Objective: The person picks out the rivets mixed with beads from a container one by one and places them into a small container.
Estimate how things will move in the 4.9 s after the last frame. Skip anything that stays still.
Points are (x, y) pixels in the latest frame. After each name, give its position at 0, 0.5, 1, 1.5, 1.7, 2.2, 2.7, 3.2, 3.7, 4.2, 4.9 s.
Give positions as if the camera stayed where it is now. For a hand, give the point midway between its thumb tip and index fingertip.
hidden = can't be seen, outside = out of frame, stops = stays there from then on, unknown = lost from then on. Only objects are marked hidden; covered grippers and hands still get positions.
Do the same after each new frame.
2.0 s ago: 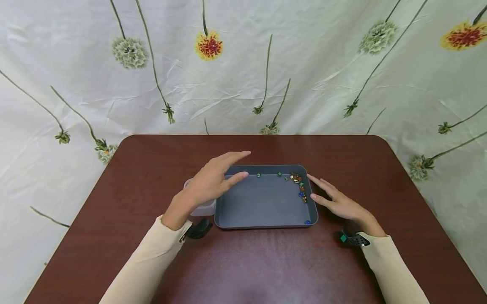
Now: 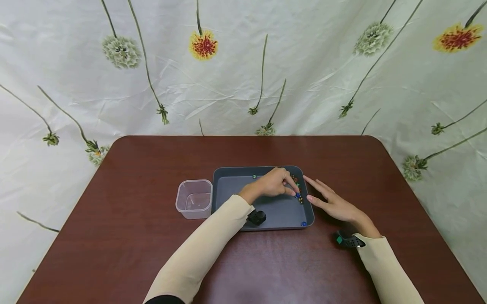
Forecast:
small metal rivet: (301, 202) (301, 202) hidden hidden hidden hidden (300, 204) (300, 204) (299, 199) (295, 193) (283, 186)
left hand: (287, 194) (292, 198) (293, 203) (293, 205) (293, 205) (292, 205) (291, 205) (290, 204) (290, 198) (287, 192) (275, 186)

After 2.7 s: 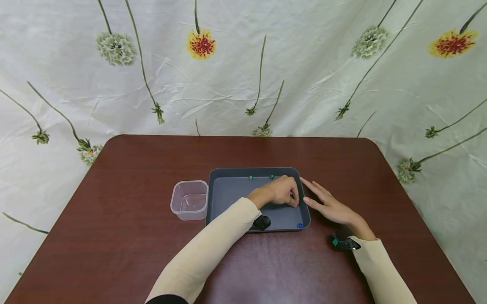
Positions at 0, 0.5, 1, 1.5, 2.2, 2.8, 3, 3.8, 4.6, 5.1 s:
small metal rivet: (297, 205) (297, 205) (296, 200) (291, 194) (281, 187) (255, 179) (243, 177) (203, 188) (191, 195) hidden
left hand: (287, 206) (287, 206) (287, 200) (284, 194) (272, 188) (246, 180) (233, 178) (193, 189) (182, 196) (184, 193)

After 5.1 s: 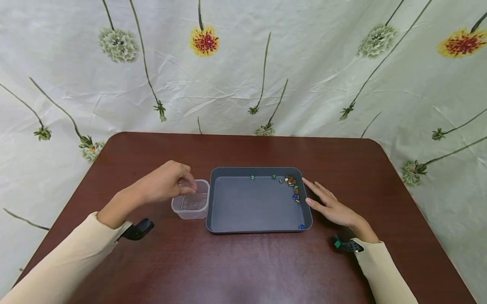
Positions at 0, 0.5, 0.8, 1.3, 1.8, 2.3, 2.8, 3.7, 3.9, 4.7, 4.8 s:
left hand: (185, 192) (197, 185) (214, 183) (234, 182) (253, 184) (276, 187) (286, 189) (291, 202) stops

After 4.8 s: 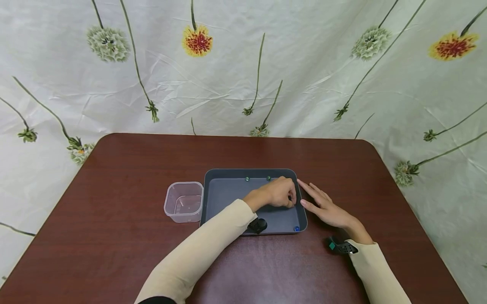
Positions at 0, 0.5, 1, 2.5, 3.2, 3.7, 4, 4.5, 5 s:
small metal rivet: (294, 204) (291, 201) (289, 199) (259, 180) (226, 179) (198, 183) (188, 186) (183, 193) (183, 193)
left hand: (284, 205) (282, 201) (280, 198) (248, 181) (215, 180) (187, 185) (179, 189) (173, 194) (173, 195)

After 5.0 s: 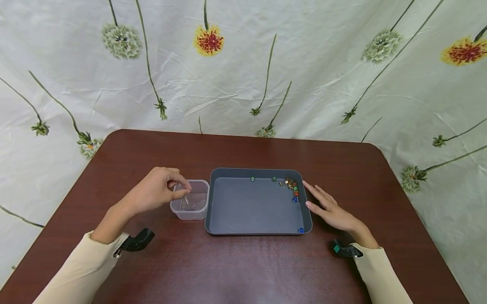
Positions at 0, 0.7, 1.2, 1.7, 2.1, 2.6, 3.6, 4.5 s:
small metal rivet: (190, 191) (192, 206) stops
left hand: (181, 192) (183, 191) (199, 186) (219, 179) (239, 176) (259, 175) (275, 185) (270, 183)

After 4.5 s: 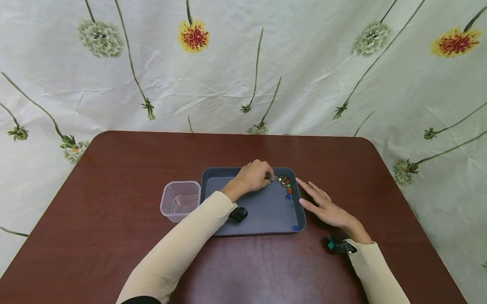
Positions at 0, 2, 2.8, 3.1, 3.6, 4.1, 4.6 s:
small metal rivet: (271, 181) (271, 177) (251, 174) (230, 174) (202, 181) (188, 191) (185, 193)
left hand: (263, 181) (262, 177) (241, 174) (222, 174) (192, 182) (179, 191) (176, 193)

